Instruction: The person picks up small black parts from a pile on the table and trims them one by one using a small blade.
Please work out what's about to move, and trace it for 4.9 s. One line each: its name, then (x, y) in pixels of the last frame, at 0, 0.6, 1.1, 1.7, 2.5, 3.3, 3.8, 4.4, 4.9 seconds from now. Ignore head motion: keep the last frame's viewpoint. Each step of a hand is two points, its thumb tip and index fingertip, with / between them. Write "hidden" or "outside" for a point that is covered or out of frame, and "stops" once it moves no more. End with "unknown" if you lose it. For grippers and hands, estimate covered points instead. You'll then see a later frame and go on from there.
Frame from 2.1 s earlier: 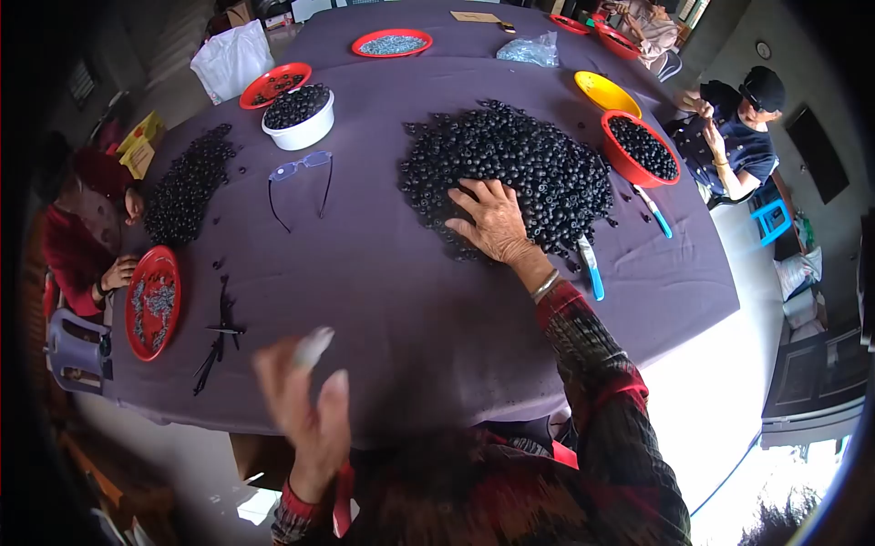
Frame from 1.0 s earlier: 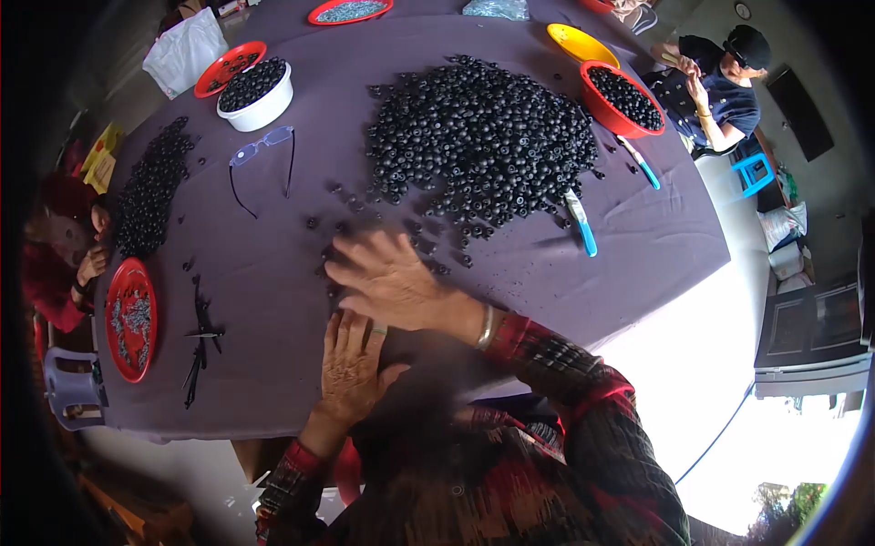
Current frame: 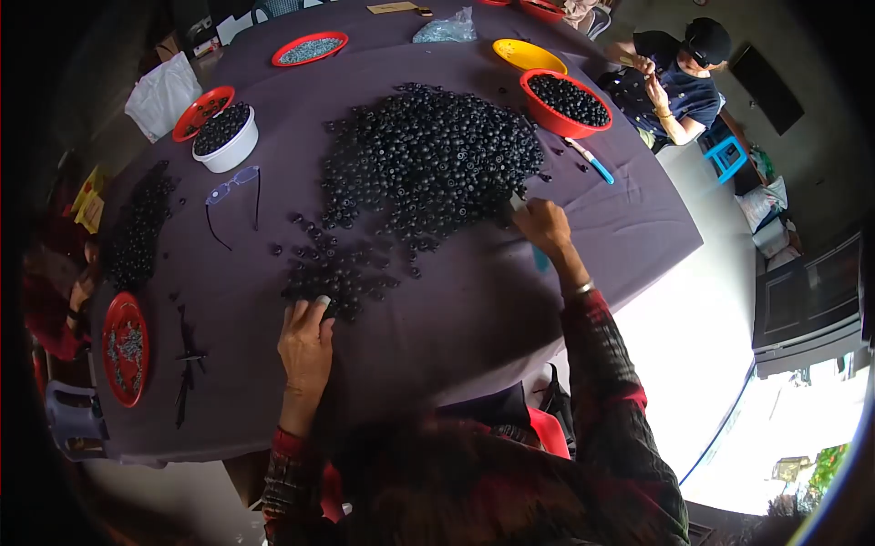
small blade with blue handle and white wrap: (530, 233) (456, 310) (442, 323) (446, 323) (439, 332) (435, 344) (435, 344) (422, 346) (440, 320)
small black part: hidden (304, 316) (335, 321) (386, 337) (365, 327) (392, 315) (387, 312) (384, 313) (397, 318)
left hand: (331, 320)/(323, 298) (321, 318)/(318, 303) (349, 326)/(346, 305) (394, 345)/(377, 298) (373, 337)/(372, 326) (388, 327)/(390, 312) (379, 329)/(385, 314) (380, 330)/(384, 315) (396, 333)/(388, 318)
right hand: (521, 215)/(526, 215) (433, 303)/(424, 310) (412, 328)/(404, 328) (400, 349)/(394, 324) (416, 342)/(413, 326) (417, 350)/(413, 328) (416, 350)/(410, 325) (412, 348)/(406, 326) (432, 322)/(433, 303)

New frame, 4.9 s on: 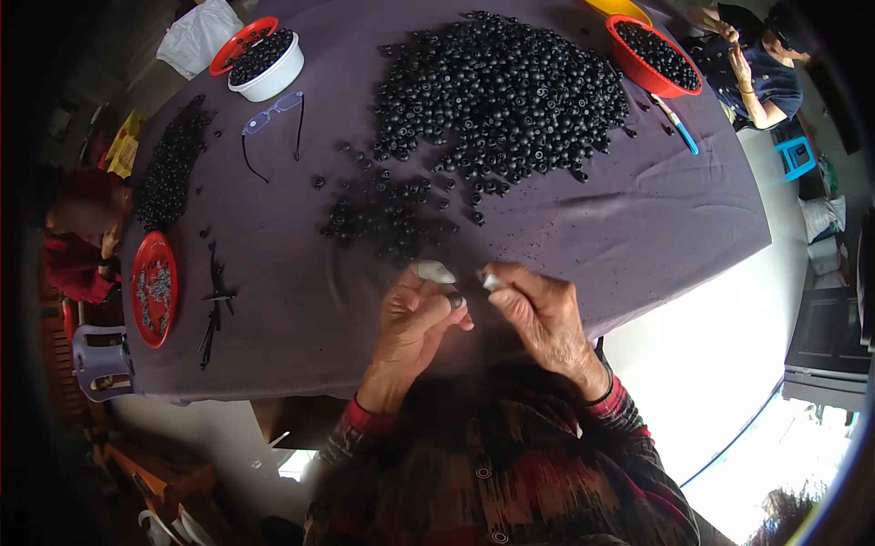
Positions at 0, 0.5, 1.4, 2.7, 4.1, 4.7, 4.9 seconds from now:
small blade with blue handle and white wrap: (495, 284) (498, 294) (477, 229) (523, 312) (489, 307) (566, 299) (546, 295)
small black part: (454, 299) (444, 321) (301, 301) (261, 315) stops
small black part: hidden hidden hidden (445, 298) (461, 292) (486, 315) (480, 331)
left hand: (448, 299)/(441, 282) (450, 314)/(449, 281) (321, 298)/(311, 287) (435, 299)/(434, 283) (454, 302)/(451, 279) (472, 314)/(460, 283) (479, 319)/(468, 285)
right hand: (489, 296)/(492, 272) (455, 313)/(448, 310) (464, 235)/(461, 219) (512, 316)/(497, 292) (485, 316)/(479, 287) (512, 338)/(499, 297) (490, 340)/(477, 315)

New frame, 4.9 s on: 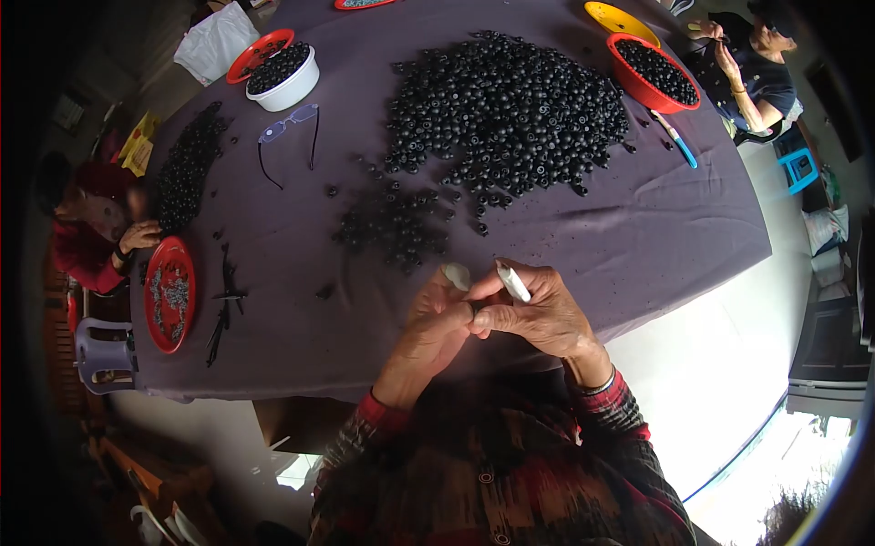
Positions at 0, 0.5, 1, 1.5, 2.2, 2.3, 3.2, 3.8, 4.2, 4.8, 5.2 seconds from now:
small blade with blue handle and white wrap: (517, 287) (486, 255) (432, 260) (481, 288) (522, 300) (516, 293) (491, 314) (493, 316) (497, 305) (527, 303) (494, 263)
small black part: (472, 313) (376, 321) (344, 301) (315, 282) stops
small black part: hidden hidden hidden (431, 302) (463, 315) (459, 314) (465, 300) (470, 306) (488, 310) (484, 320) (414, 324)
left hand: (472, 307)/(465, 282) (374, 324)/(369, 312) (310, 292)/(301, 286) (403, 309)/(416, 287) (454, 316)/(460, 302) (452, 315)/(458, 302) (450, 299)/(454, 282) (452, 304)/(453, 287) (485, 321)/(491, 305) (479, 318)/(476, 289) (407, 332)/(404, 308)
right hand: (477, 317)/(469, 301) (472, 266)/(478, 257) (415, 268)/(420, 259) (440, 308)/(432, 288) (466, 324)/(467, 311) (465, 319)/(463, 305) (485, 330)/(481, 299) (488, 328)/(482, 302) (495, 305)/(490, 290) (489, 328)/(476, 314) (478, 278)/(489, 271)

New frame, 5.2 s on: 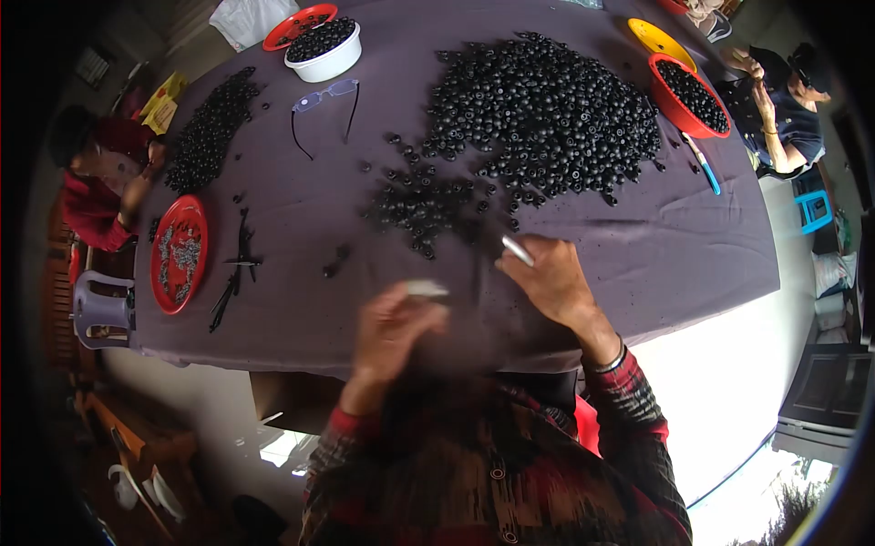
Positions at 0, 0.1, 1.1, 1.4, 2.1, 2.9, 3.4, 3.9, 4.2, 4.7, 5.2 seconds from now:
small blade with blue handle and white wrap: (520, 253) (517, 245) (531, 306) (538, 300) (540, 271) (562, 284) (522, 310) (527, 307) (531, 307) (532, 282) (566, 301)
small black part: (440, 299) (391, 288) hidden hidden hidden hidden hidden hidden hidden hidden hidden
small black part: hidden hidden (500, 300) (498, 307) (502, 304) (498, 305) (498, 293) (503, 291) (507, 291) (530, 311) (522, 303)
left hand: (433, 306)/(433, 284) (387, 291)/(386, 280) (485, 297)/(492, 275) (490, 309)/(499, 282) (495, 305)/(500, 274) (492, 307)/(495, 270) (487, 297)/(489, 271) (492, 293)/(492, 274) (495, 291)/(494, 274) (519, 315)/(521, 297) (516, 304)/(507, 263)
right hand: (503, 265)/(514, 260) (501, 252)/(511, 247) (499, 310)/(502, 288) (496, 321)/(500, 300) (506, 291)/(501, 298) (526, 293)/(519, 271) (518, 322)/(517, 300) (522, 319)/(520, 294) (527, 317)/(525, 292) (534, 294)/(529, 278) (534, 315)/(527, 291)

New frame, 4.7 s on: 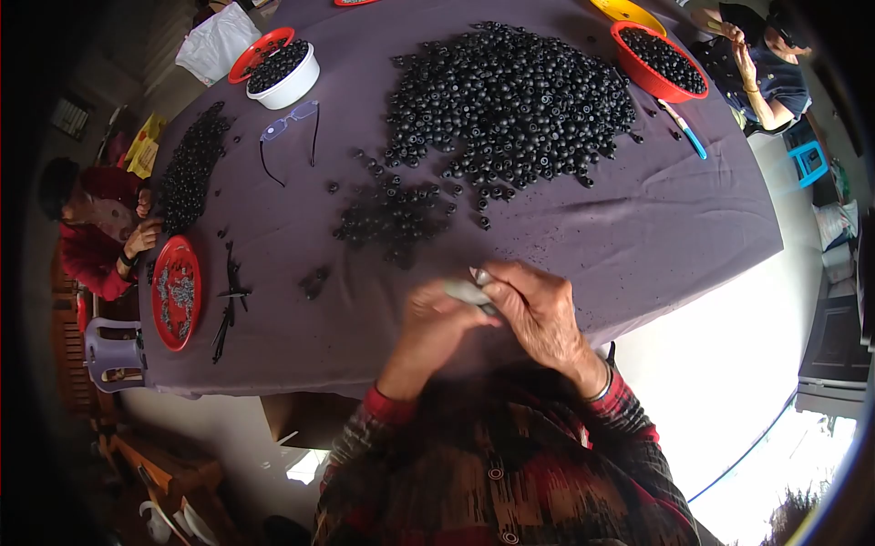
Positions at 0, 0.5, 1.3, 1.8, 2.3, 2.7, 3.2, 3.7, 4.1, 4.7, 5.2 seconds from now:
small blade with blue handle and white wrap: (485, 278) (520, 293) (436, 265) (452, 273) (505, 299) (502, 318) (538, 303) (498, 308) (501, 312) stops
small black part: (488, 307) (477, 301) (293, 310) hidden hidden hidden hidden hidden hidden hidden hidden
small black part: hidden hidden hidden (423, 278) (457, 298) (468, 291) (481, 282) (471, 291) (479, 300) stops
left hand: (479, 311)/(475, 295) (473, 301)/(461, 262) (310, 305)/(303, 300) (325, 292)/(324, 286) (446, 299)/(450, 289) (449, 288)/(462, 273) (463, 284)/(465, 267) (460, 292)/(463, 274) (467, 300)/(469, 281) (469, 301)/(470, 284) (471, 303)/(475, 285)
right hand: (487, 290)/(483, 274) (486, 311)/(480, 287) (405, 275)/(416, 259) (429, 283)/(428, 265) (465, 308)/(455, 288) (479, 302)/(467, 288) (511, 319)/(523, 264) (492, 319)/(492, 290) (498, 324)/(495, 295) stops

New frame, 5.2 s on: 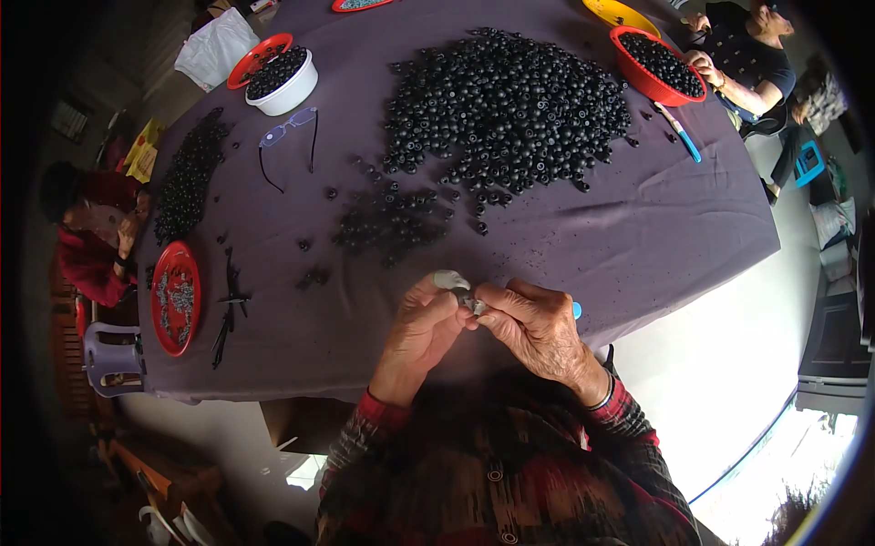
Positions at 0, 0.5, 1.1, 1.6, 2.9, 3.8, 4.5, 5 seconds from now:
small blade with blue handle and white wrap: (484, 307) (487, 308) (489, 305) (533, 293) (391, 247) (507, 351) (524, 368) (547, 364)
small black part: (462, 296) (466, 298) (471, 298) (472, 310) (312, 293) hidden hidden hidden
small black part: hidden hidden hidden hidden hidden (467, 340) (474, 328) (479, 318)
left hand: (453, 297)/(456, 279) (456, 299)/(460, 282) (465, 306)/(463, 286) (469, 315)/(465, 289) (315, 299)/(302, 294) (449, 328)/(478, 318) (461, 339)/(483, 330) (466, 323)/(476, 304)
right hand: (480, 317)/(478, 292) (484, 321)/(481, 296) (482, 314)/(483, 293) (506, 301)/(508, 280) (362, 254)/(358, 254) (481, 351)/(469, 331) (499, 355)/(484, 344) (509, 365)/(518, 313)

